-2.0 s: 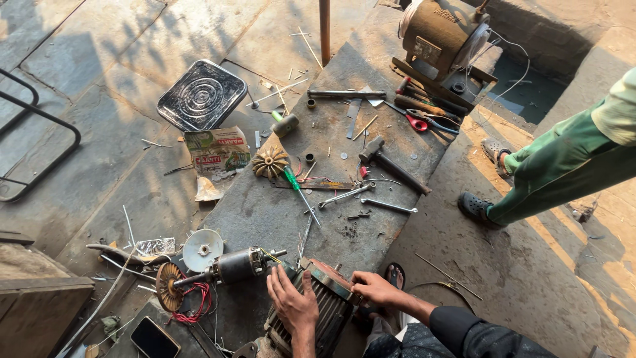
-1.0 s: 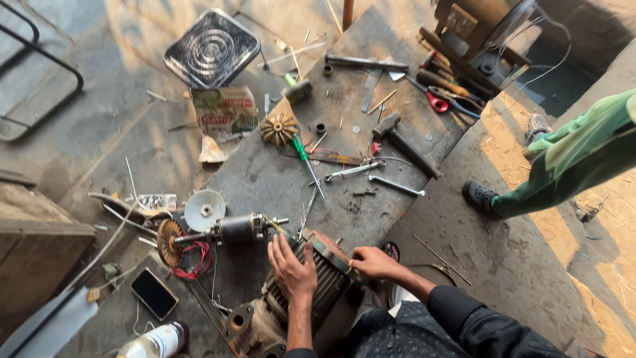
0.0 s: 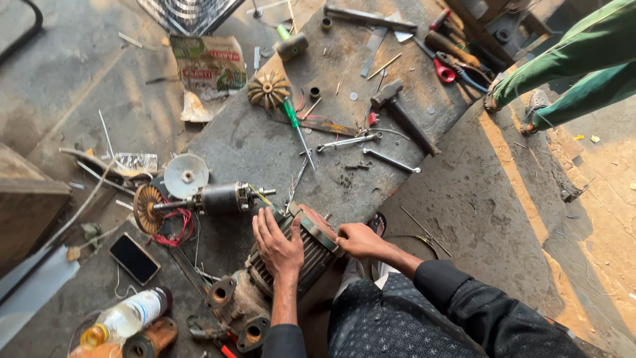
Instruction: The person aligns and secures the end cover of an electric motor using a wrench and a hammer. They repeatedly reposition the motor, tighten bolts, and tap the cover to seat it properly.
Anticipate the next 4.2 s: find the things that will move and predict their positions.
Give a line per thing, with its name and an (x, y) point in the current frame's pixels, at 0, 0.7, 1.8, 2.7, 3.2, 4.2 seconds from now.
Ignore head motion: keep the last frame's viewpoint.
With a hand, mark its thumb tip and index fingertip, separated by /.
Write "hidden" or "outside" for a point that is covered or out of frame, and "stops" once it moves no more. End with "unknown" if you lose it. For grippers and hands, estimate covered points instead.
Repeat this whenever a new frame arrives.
left hand: (298, 219)/(266, 209) (308, 200)/(276, 192) (316, 191)/(287, 182) (317, 190)/(289, 181) (315, 190)/(288, 180) (312, 185)/(284, 173)
right hand: (337, 240)/(341, 239) (347, 229)/(353, 229) (364, 214)/(363, 211) (353, 217)/(350, 216) (351, 206)/(352, 208) (343, 198)/(349, 209)

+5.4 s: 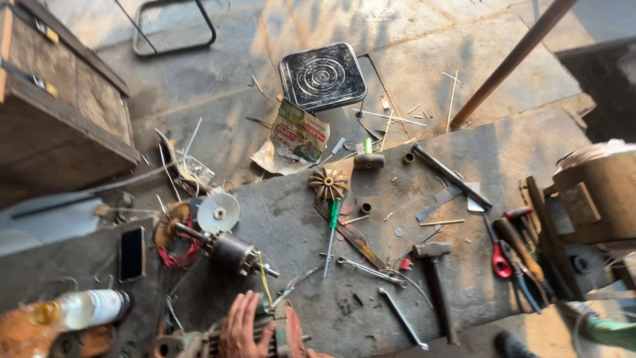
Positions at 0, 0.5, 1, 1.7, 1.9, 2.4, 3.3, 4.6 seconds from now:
right hand: (286, 336)/(287, 336) (294, 342)/(296, 342) outside outside (297, 353)/outside (294, 355)/outside outside outside/(285, 355)

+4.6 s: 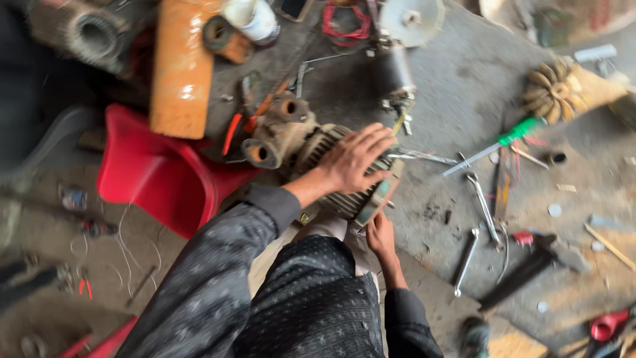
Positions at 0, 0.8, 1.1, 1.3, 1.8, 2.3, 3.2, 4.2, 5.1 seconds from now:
small dark bolt: (447, 216) (447, 216) (447, 216) (447, 216) (447, 216) (447, 216) (447, 216) (412, 195) (394, 177)
right hand: (362, 205)/(362, 200) (364, 216)/(369, 200) (371, 200)/(364, 196) (371, 207)/(369, 200) (369, 206)/(363, 199) (367, 208)/(356, 210) (368, 209)/(366, 204) (426, 191)/(428, 190) (403, 172)/(402, 174)

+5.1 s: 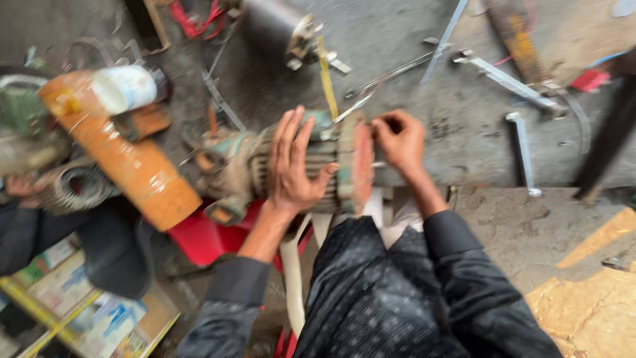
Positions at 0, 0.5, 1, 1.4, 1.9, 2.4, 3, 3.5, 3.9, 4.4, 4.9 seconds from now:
left hand: (338, 159)/(305, 112) (116, 141)/(177, 85) (299, 160)/(281, 123) (299, 157)/(280, 124) (291, 156)/(274, 122) (286, 157)/(269, 124) stops
right hand: (373, 116)/(375, 117) (353, 111)/(357, 120) (350, 109)/(358, 119) (343, 111)/(353, 118) (343, 115)/(347, 117) (339, 116)/(344, 117) (341, 115)/(349, 115) (339, 114)/(348, 116) (338, 116)/(347, 118) (338, 116)/(344, 115) (338, 113)/(344, 111)

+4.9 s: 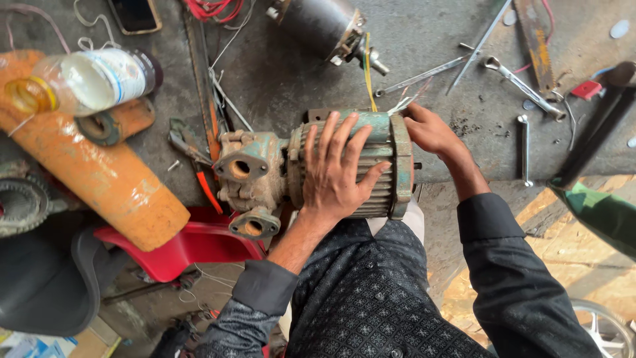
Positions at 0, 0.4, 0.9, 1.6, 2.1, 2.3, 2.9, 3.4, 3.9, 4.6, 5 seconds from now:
left hand: (386, 166)/(366, 126) (386, 166)/(367, 124) (388, 167)/(366, 124) (382, 162)/(366, 125) (380, 161)/(366, 127) (380, 159)/(369, 126) (384, 155)/(372, 120) (384, 156)/(372, 119) (384, 160)/(372, 125) (384, 161)/(369, 127) (386, 168)/(372, 137)
right hand: (397, 115)/(394, 112) (394, 113)/(394, 111) (395, 115)/(395, 114) (397, 119)/(394, 119) (397, 120)/(394, 117) (396, 115)/(394, 117) (398, 112)/(393, 109) (395, 116)/(389, 109) (396, 115)/(391, 116) (398, 122)/(396, 122) (468, 127)/(468, 124)

